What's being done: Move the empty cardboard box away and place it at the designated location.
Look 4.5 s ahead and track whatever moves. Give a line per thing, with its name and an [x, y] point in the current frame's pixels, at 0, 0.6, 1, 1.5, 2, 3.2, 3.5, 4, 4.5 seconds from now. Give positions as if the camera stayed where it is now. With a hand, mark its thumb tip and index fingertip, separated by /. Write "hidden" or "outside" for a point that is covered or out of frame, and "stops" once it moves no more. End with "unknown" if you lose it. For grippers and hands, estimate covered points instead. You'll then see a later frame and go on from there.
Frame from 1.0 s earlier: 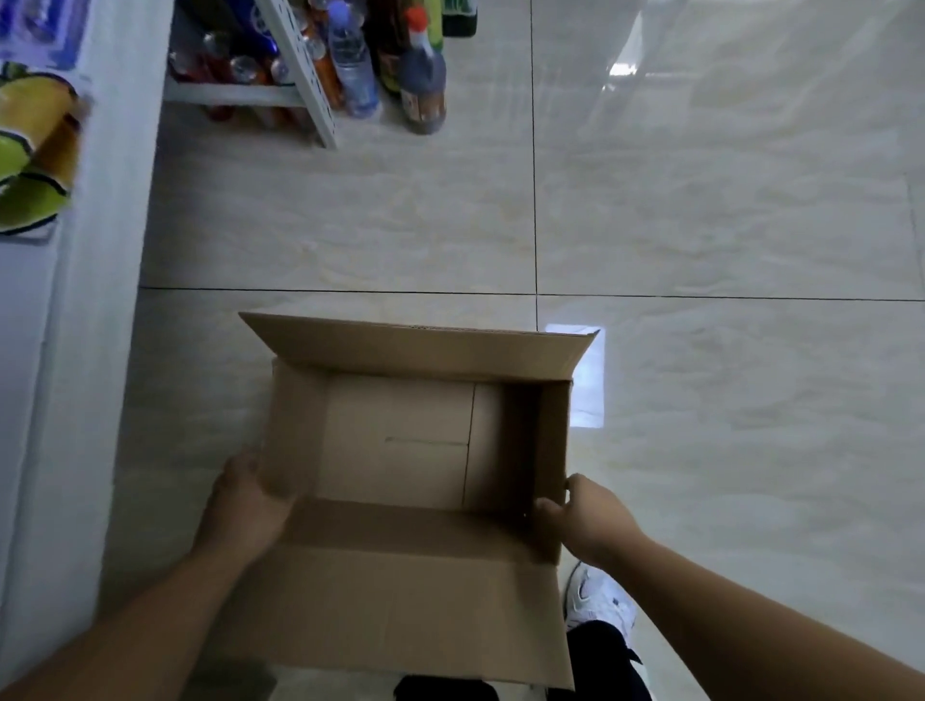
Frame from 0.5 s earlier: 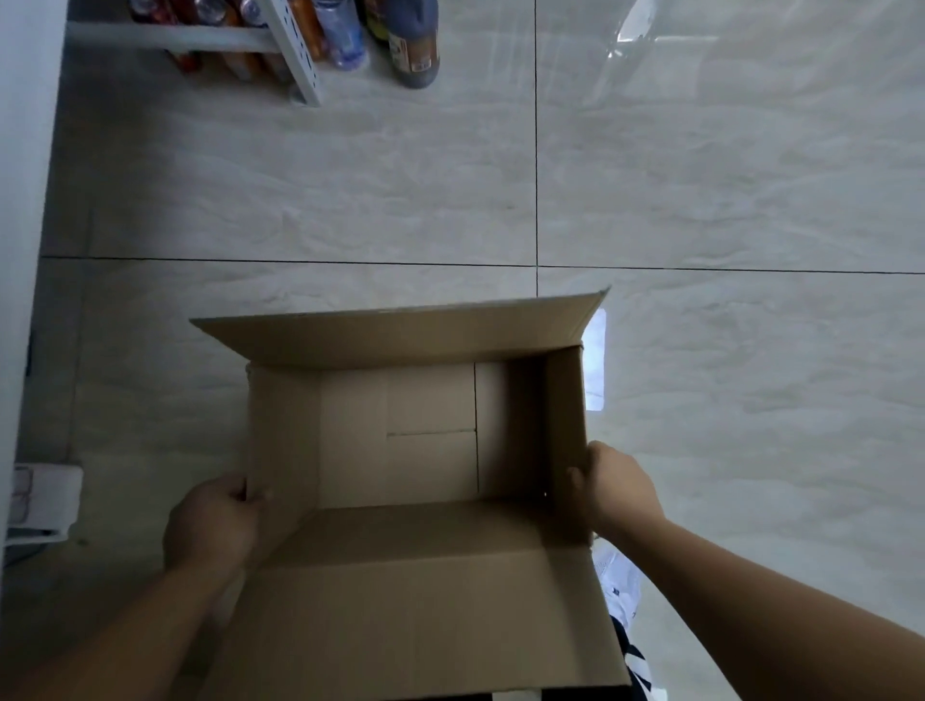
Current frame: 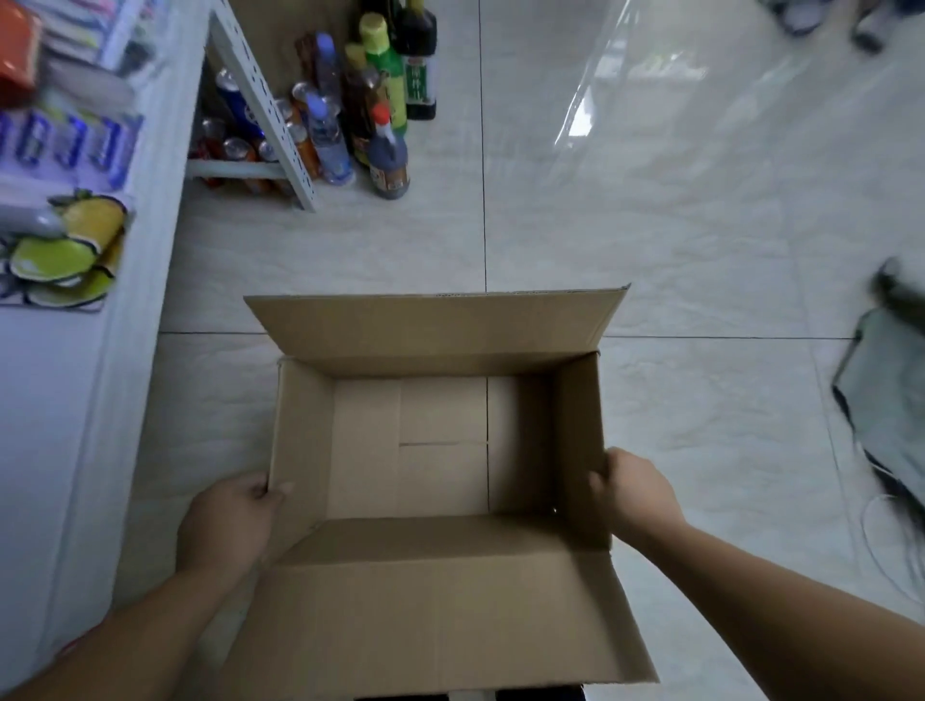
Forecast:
open brown cardboard box: [439, 470] [717, 241] hidden hidden hidden outside outside outside outside
left hand: [287, 487]/[264, 525] [12, 229]/outside unknown
right hand: [596, 472]/[599, 482] outside unknown

